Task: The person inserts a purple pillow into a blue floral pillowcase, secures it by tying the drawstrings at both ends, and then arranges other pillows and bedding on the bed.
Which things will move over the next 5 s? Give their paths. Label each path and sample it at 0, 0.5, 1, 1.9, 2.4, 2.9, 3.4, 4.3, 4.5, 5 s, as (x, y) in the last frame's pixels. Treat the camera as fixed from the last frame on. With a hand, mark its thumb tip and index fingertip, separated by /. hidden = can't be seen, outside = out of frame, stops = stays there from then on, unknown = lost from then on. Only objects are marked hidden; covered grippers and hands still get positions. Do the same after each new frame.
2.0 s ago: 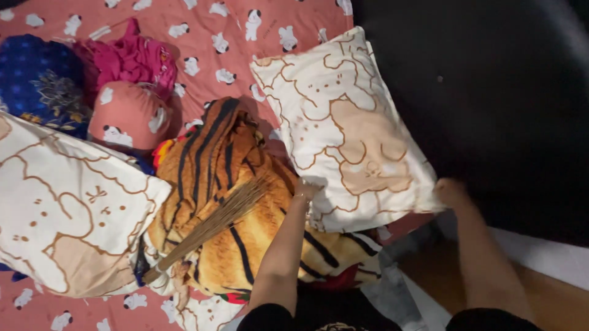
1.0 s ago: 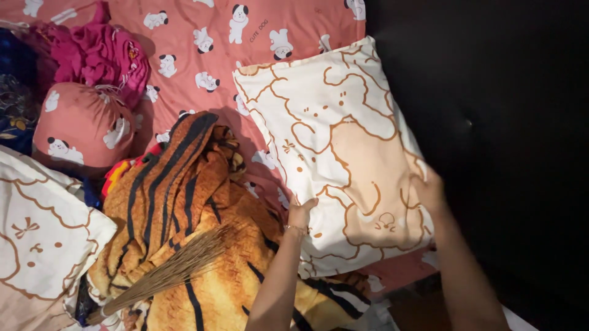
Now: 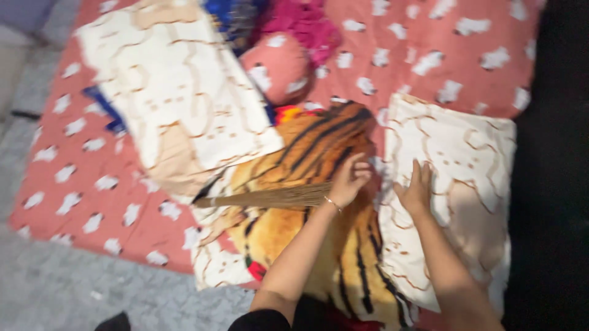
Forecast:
white cartoon-print pillow: (448, 202) (420, 138) (420, 138) (420, 138) (420, 138) hidden hidden hidden hidden hidden
white cartoon-print pillow: (175, 92) (175, 92) (180, 55) (203, 73) (317, 71) (464, 190) (429, 193) (454, 190) (439, 283) (439, 283)
blue floral pillow: (103, 109) (103, 109) (103, 109) (103, 109) (103, 109) (103, 109) (103, 109) (103, 109) (103, 109) (178, 81)
left hand: (369, 173)/(366, 154) (192, 116)/(181, 107) (167, 112)/(158, 123) (200, 118)/(183, 121) (278, 102)/(274, 78) (404, 194)/(402, 175) (391, 218)/(364, 199) (377, 172)/(373, 158) (319, 134)/(318, 122) (202, 135)/(182, 138)
right hand: (394, 185)/(416, 160) (270, 79)/(281, 51) (244, 87)/(262, 80) (284, 91)/(292, 80) (403, 85)/(409, 69) (528, 260)/(555, 259) (469, 241)/(496, 242) (447, 191)/(472, 182) (385, 140)/(404, 122) (264, 102)/(279, 77)

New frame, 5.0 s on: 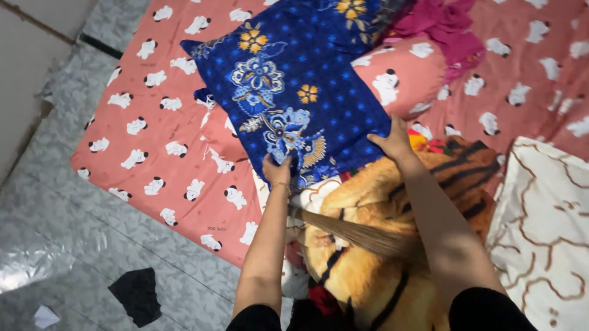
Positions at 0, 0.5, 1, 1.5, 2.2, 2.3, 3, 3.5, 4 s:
blue floral pillow: (290, 97) (292, 99) (294, 106) (378, 169) (559, 275) (557, 275) (572, 279) outside outside
stick broom: (359, 236) (359, 236) (359, 236) (359, 236) (359, 236) (359, 236) (359, 236) (372, 243) (363, 225)
left hand: (290, 155)/(268, 152) (300, 156)/(288, 155) (285, 144)/(287, 141) (397, 219)/(401, 189) outside/(484, 307) outside/(470, 297) (511, 325)/(517, 310) (386, 261)/(392, 231) (361, 239)/(360, 210)
right hand: (369, 137)/(393, 113) (350, 137)/(367, 118) (374, 127)/(373, 126) (508, 220)/(508, 198) outside outside outside (435, 272)/(453, 260) (428, 247)/(436, 248)

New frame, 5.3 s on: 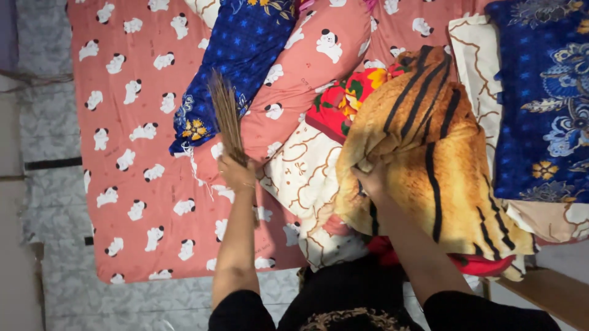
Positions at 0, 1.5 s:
stick broom: (232, 143) outside
tiger-striped blanket: (423, 161) (389, 246)
left hand: (252, 161)/(223, 151) (151, 281)/(225, 254)
right hand: (351, 169)/(365, 153) (454, 248)/(463, 232)

